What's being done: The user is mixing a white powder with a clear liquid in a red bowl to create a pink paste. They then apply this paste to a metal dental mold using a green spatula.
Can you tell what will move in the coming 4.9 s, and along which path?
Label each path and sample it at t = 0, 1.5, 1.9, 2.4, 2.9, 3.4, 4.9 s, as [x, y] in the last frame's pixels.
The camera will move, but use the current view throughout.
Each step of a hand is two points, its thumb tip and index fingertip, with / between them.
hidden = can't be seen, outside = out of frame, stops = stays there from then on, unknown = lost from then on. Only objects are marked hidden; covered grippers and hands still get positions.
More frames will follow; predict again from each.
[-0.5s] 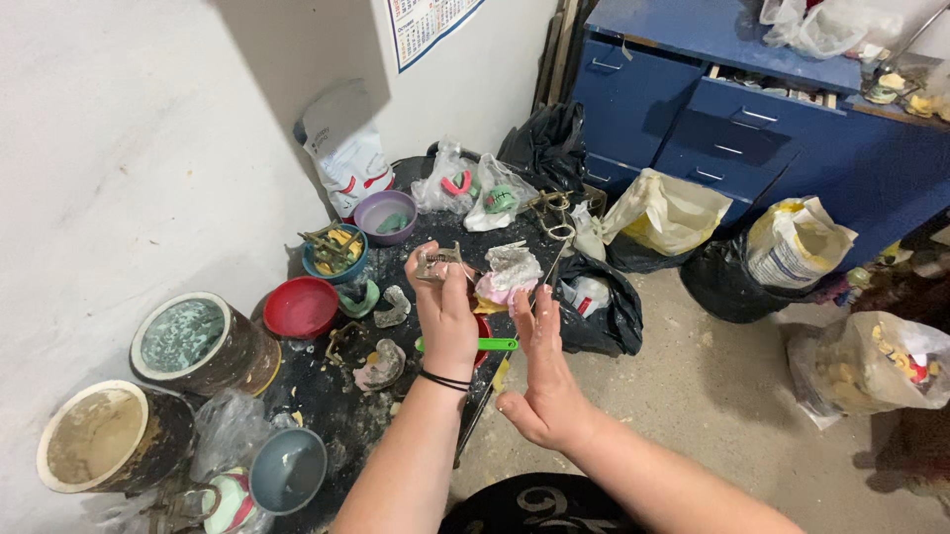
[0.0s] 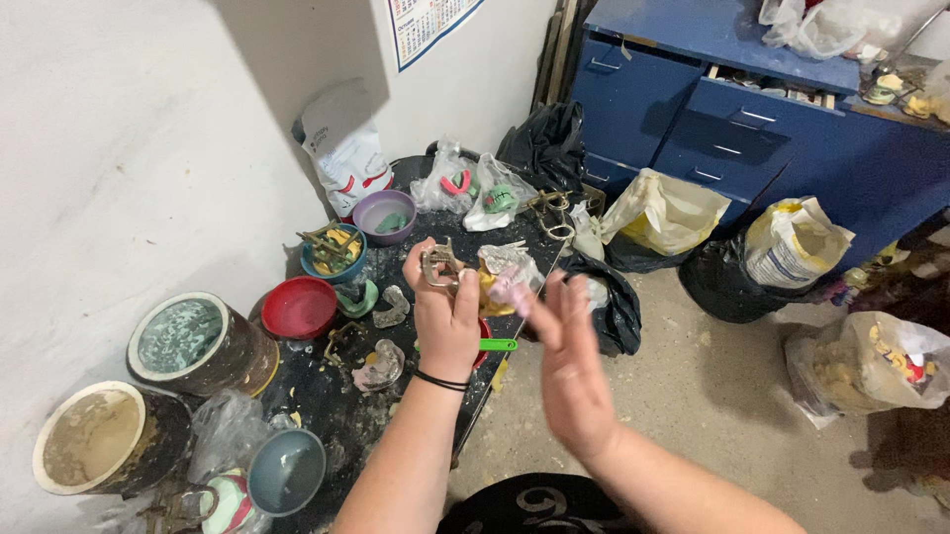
metal dental articulator with pink and yellow mold: [479, 279] [516, 345] [506, 324] [510, 312] [497, 310] [450, 333] [394, 268]
left hand: [466, 273]/[434, 245] [520, 354]/[543, 279] [526, 341]/[523, 255] [530, 322]/[516, 241] [498, 306]/[492, 242] [439, 287]/[495, 303] [383, 263]/[356, 240]
right hand: [562, 366]/[574, 282] [598, 307]/[551, 237] [597, 390]/[594, 272] [558, 409]/[540, 308] [614, 358]/[625, 249] [623, 380]/[576, 275] [489, 384]/[484, 342]

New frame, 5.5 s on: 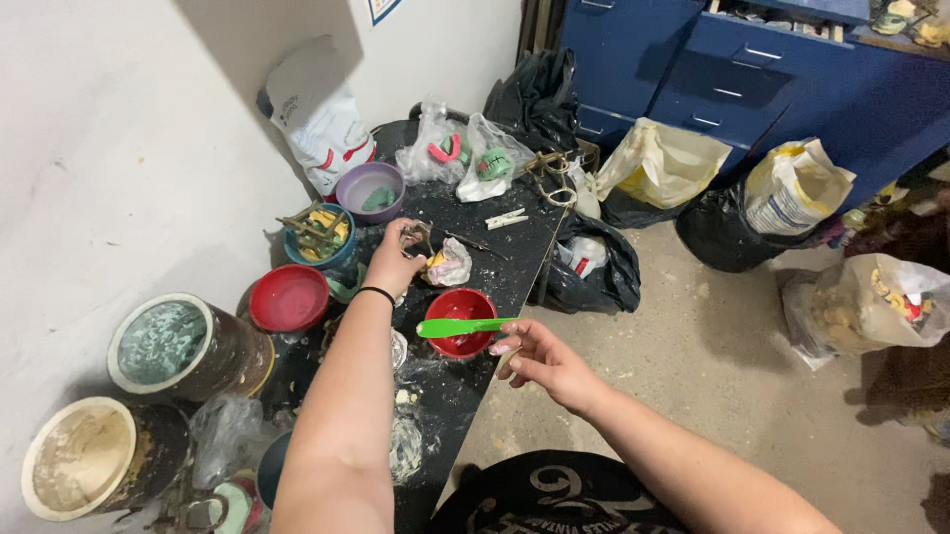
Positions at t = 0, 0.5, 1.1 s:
left hand: [421, 259]/[410, 227] [422, 272]/[419, 241] [474, 343]/[464, 272]
right hand: [510, 364]/[503, 329] [514, 360]/[500, 334] [522, 375]/[513, 377]

